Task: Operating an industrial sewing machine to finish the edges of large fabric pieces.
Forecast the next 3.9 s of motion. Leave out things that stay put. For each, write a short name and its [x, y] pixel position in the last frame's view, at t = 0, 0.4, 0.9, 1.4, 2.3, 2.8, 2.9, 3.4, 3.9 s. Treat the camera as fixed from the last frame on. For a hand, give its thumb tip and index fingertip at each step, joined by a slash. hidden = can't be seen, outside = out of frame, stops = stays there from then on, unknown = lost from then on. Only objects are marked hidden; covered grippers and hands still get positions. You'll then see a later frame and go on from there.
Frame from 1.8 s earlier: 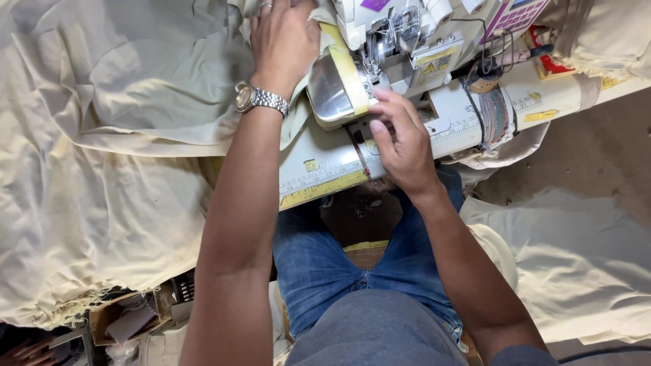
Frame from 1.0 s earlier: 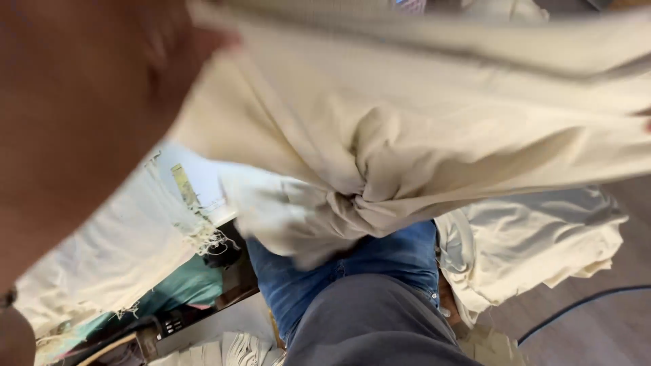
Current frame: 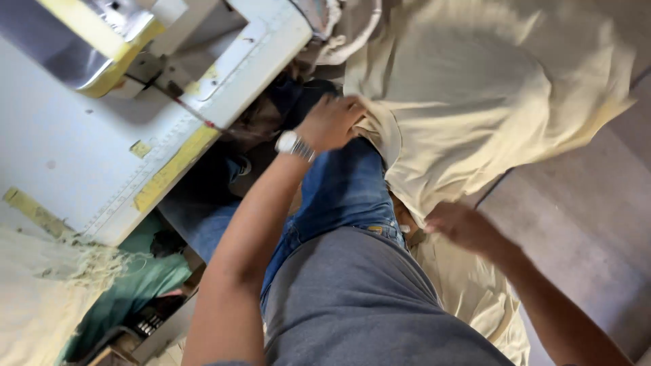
cream fabric shirt: [41, 295] [41, 295] [50, 263] [43, 273] outside outside outside [28, 199] outside
left hand: [355, 130]/[363, 112] [266, 212]/[263, 198] outside outside [79, 169]/outside outside outside outside/[1, 55] outside
right hand: [430, 222]/[427, 228] [315, 189]/[306, 185] [151, 172]/[151, 173] [147, 176]/[147, 177] [152, 140]/[157, 153] [92, 111]/[76, 113] [65, 92]/[54, 85] [212, 74]/[210, 83] [181, 91]/[184, 87]

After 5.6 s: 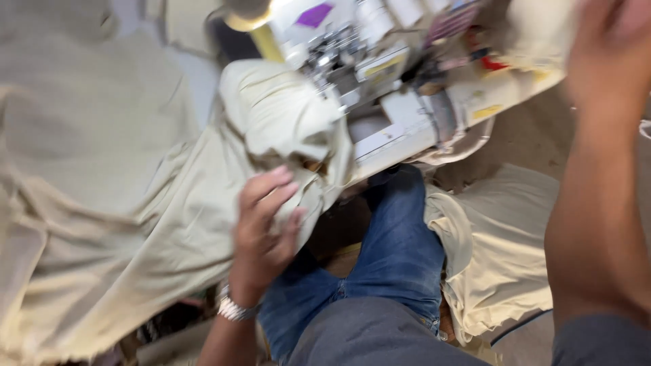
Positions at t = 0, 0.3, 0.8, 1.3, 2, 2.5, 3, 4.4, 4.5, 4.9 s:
cream fabric shirt: [163, 183] [145, 198] [150, 199] [154, 212] [154, 212] [154, 212] [154, 212] [166, 177] [168, 179] [179, 173]
cream collar band: hidden [342, 244] [365, 196] [355, 225] [348, 204] [352, 220] [365, 223] [324, 139] [331, 139] [339, 143]
left hand: [309, 210]/[296, 185] [344, 207]/[347, 191] [310, 168]/[302, 162] [347, 203]/[353, 198] [335, 198]/[339, 194] [329, 198]/[332, 196] [333, 220]/[340, 217] [297, 101]/[296, 107] [299, 87]/[297, 95] [301, 87]/[290, 94]
right hand: [521, 52]/[513, 39] [347, 211]/[343, 186] [363, 180]/[353, 180] [354, 201]/[348, 162] [353, 190]/[355, 184] [352, 210]/[353, 200] [376, 222]/[384, 216] [347, 151]/[348, 162] [346, 142]/[348, 155] [358, 149]/[373, 158]

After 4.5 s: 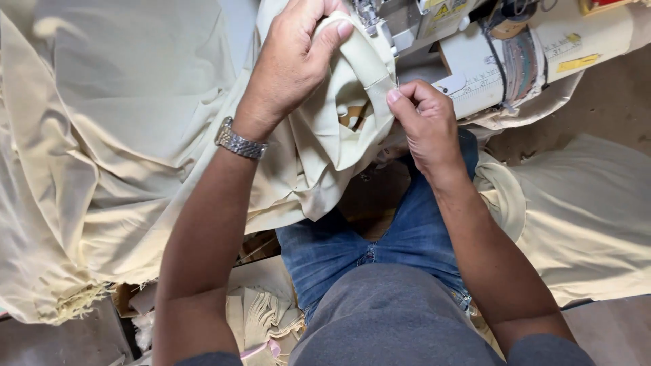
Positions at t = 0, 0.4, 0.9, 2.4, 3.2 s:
cream fabric shirt: [193, 122] [205, 117] [152, 136] [98, 198] [154, 184]
cream collar band: [374, 89] [383, 96] [360, 67] [389, 176] [395, 163]
left hand: [342, 21]/[339, 32] [344, 25]/[331, 33] outside [372, 169]/[373, 169] [373, 243]/[376, 223]
right hand: [391, 95]/[393, 110] [405, 104]/[420, 115] [382, 59]/[396, 56] [424, 231]/[398, 219] [423, 252]/[406, 227]

